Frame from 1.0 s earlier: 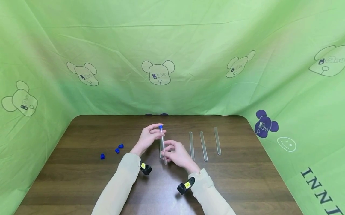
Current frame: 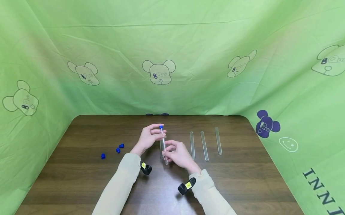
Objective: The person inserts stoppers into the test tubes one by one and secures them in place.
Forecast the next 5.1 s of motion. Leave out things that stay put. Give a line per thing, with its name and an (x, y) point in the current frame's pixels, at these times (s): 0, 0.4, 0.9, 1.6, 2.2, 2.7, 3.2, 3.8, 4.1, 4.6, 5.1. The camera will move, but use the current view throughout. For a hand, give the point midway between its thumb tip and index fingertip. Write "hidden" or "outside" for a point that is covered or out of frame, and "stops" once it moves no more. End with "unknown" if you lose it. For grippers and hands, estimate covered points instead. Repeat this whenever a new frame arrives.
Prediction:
clear glass test tube: (164, 146) (164, 146) (165, 145) (166, 145) (167, 144) (168, 144) (172, 142) stops
blue stopper: (161, 127) (162, 127) (162, 127) (162, 126) (165, 125) (167, 125) (171, 123) (172, 123) (173, 123) (172, 125) (172, 127)
left hand: (173, 129) (173, 129) (174, 128) (175, 128) (175, 126) (171, 128) (167, 129) (164, 132) (161, 133) (153, 135) (142, 132)
right hand: (172, 148) (172, 147) (173, 146) (173, 146) (175, 144) (176, 144) (180, 142) stops

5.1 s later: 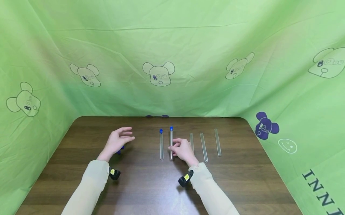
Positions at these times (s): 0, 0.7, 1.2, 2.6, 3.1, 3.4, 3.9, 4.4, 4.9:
blue stopper: (171, 128) (172, 129) (171, 129) (167, 131) stops
blue stopper: (122, 148) (122, 146) (122, 146) (127, 142) (128, 142) (128, 142) (128, 142) (129, 141) (132, 139)
left hand: (142, 133) (134, 144) (133, 146) (138, 143) (139, 143) (139, 143) (140, 143) (140, 142) (143, 141)

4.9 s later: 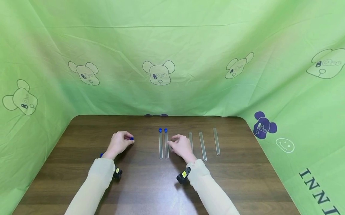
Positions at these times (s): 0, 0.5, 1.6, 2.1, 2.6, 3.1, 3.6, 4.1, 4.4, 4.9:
blue stopper: (132, 139) (134, 137) (141, 137) (144, 137) (146, 138) (148, 139) stops
left hand: (143, 140) (145, 138) (152, 137) (155, 138) (156, 138) (158, 138) stops
right hand: (179, 140) (183, 137) (194, 135) (198, 136) (199, 139) (199, 143) stops

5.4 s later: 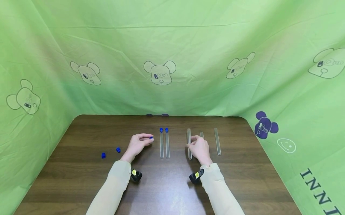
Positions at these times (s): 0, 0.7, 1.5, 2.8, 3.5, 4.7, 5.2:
clear glass test tube: (189, 144) (187, 143) (181, 143) (176, 146) (174, 147) (169, 148) (168, 149)
blue stopper: (151, 137) (152, 137) (153, 135) (154, 130) (156, 128) (160, 127) (161, 126)
left hand: (162, 138) (162, 137) (163, 135) (164, 131) (166, 129) (171, 127) (172, 126)
right hand: (198, 142) (195, 140) (190, 141) (184, 143) (181, 144) (176, 145) (175, 146)

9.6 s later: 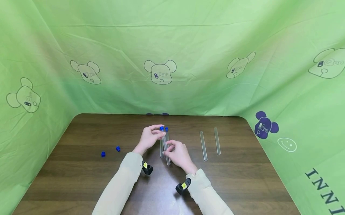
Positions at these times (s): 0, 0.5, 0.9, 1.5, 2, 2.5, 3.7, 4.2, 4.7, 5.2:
clear glass test tube: (165, 148) (166, 147) (165, 144) (164, 144) (165, 145) (165, 145) (166, 142) (168, 142) (171, 140) (173, 140)
blue stopper: (162, 128) (162, 129) (160, 126) (161, 126) (160, 126) (161, 127) (162, 124) (165, 124) (168, 123) (170, 122)
left hand: (174, 129) (174, 129) (172, 126) (173, 127) (174, 128) (173, 129) (174, 125) (173, 125) (170, 125) (167, 127)
right hand: (174, 148) (174, 147) (173, 148) (173, 148) (173, 148) (172, 149) (174, 145) (175, 144) (178, 143) (180, 142)

